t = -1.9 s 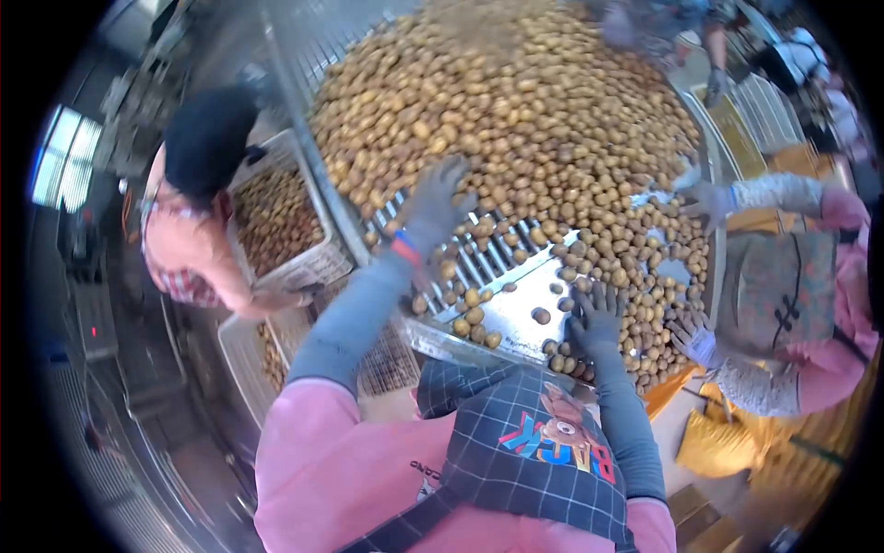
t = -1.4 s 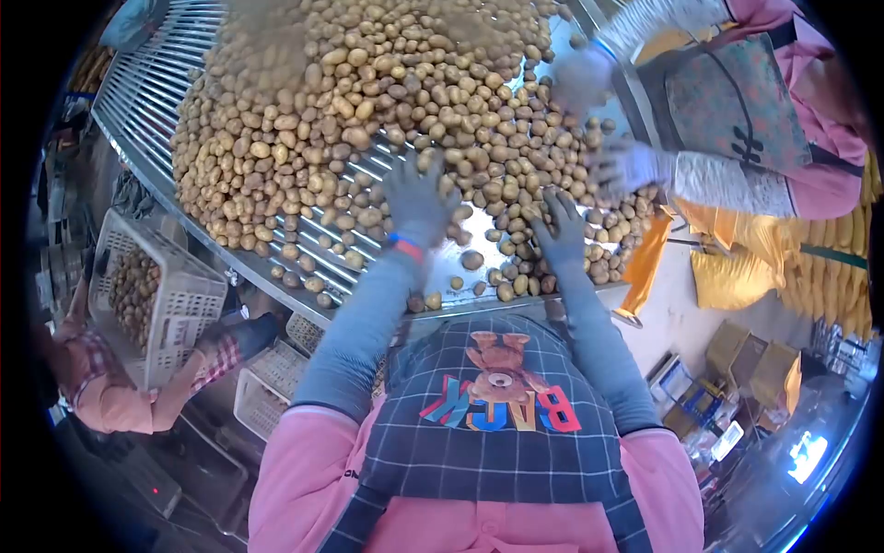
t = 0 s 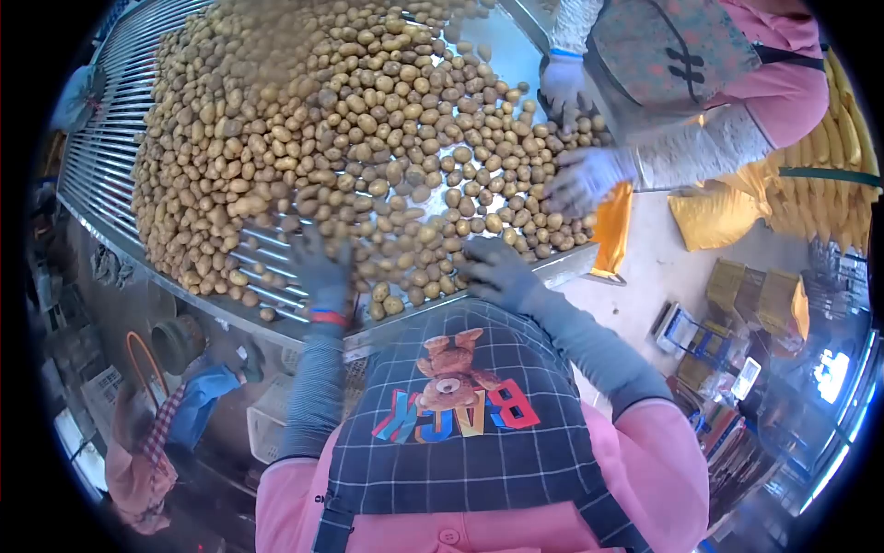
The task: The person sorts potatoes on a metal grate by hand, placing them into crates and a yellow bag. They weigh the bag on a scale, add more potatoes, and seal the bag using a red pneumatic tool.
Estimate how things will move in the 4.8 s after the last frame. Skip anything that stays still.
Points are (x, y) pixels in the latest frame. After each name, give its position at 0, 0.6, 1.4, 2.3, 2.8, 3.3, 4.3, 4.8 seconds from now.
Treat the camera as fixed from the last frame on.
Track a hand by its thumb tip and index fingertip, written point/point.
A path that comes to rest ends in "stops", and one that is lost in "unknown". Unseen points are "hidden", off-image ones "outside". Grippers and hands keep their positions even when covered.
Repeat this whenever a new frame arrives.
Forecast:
left hand: (340, 242)/(310, 227) (398, 299)/(345, 272) (389, 296)/(371, 261) (291, 116)/(265, 98) (393, 236)/(372, 206) (410, 302)/(385, 275) (384, 294)/(366, 265) (423, 283)/(389, 252)
right hand: (484, 283)/(471, 261) (455, 271)/(436, 246) (487, 177)/(481, 152) (506, 270)/(495, 259) (438, 240)/(432, 201) (467, 279)/(438, 270) (435, 180)/(419, 155) (466, 241)/(445, 216)

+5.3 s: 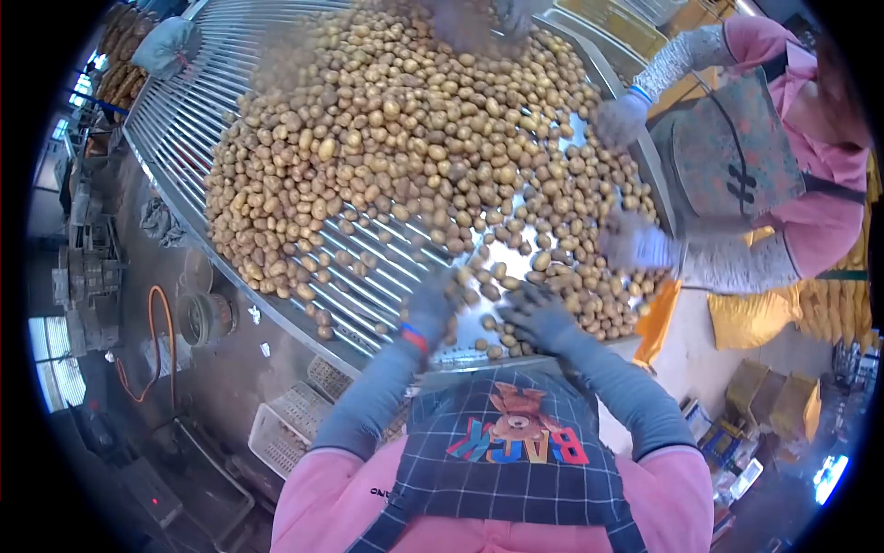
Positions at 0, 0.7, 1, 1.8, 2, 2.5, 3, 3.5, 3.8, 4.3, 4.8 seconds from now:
pair of small yellow potatoes: hidden hidden hidden (426, 201) (356, 295) (387, 338) hidden hidden hidden hidden hidden
left hand: (458, 291)/(450, 273) (387, 194)/(379, 180) (425, 257)/(413, 226) (429, 217)/(424, 197) (356, 290)/(365, 273) (359, 330)/(380, 321) (269, 463)/(268, 454) (332, 299)/(305, 282) (326, 146)/(307, 127) (461, 226)/(449, 193) (461, 328)/(461, 306)
right hand: (515, 329)/(500, 309) (413, 147)/(425, 127) (468, 246)/(460, 219) (551, 256)/(562, 236) (520, 328)/(518, 308) (450, 354)/(435, 345) (514, 285)/(506, 267) (513, 355)/(503, 346) (588, 396)/(585, 382) (591, 341)/(599, 328) (550, 321)/(557, 301)

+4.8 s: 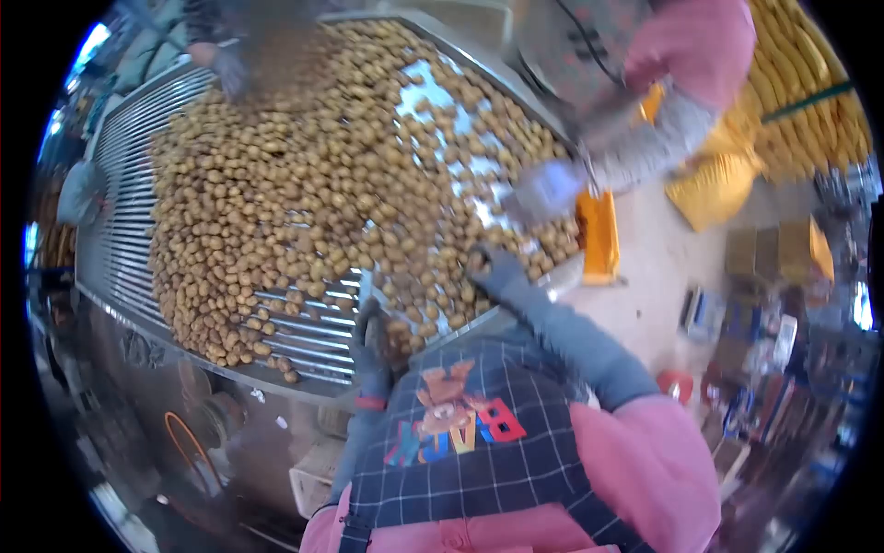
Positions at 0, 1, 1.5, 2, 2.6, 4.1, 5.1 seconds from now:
left hand: (376, 320)/(369, 301) (342, 328)/(337, 318) (280, 252)/(262, 248) (273, 251)/(261, 244) (337, 264)/(324, 251) (402, 334)/(398, 315) (352, 486)/(352, 479)
right hand: (467, 278)/(467, 257) (412, 328)/(391, 309) (369, 171)/(375, 159) (371, 255)/(366, 238) (364, 204)/(370, 194) (390, 273)/(391, 247) (406, 314)/(390, 301)

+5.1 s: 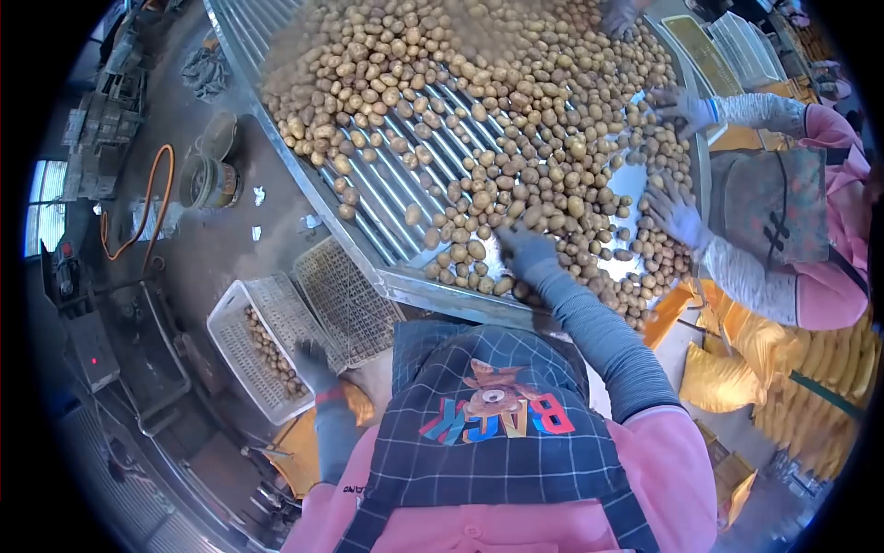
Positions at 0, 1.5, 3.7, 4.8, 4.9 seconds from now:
handful of yellow potatoes: hidden hidden (393, 258) (261, 310) (236, 361)
left hand: (297, 348)/(299, 341) (345, 43)/(327, 40) (397, 236)/(397, 223) (244, 313)/(252, 297) (229, 362)/(232, 349)
right hand: (508, 258)/(505, 237) (585, 324)/(598, 305) (519, 233)/(502, 218) (558, 227)/(554, 216) (544, 226)/(542, 215)

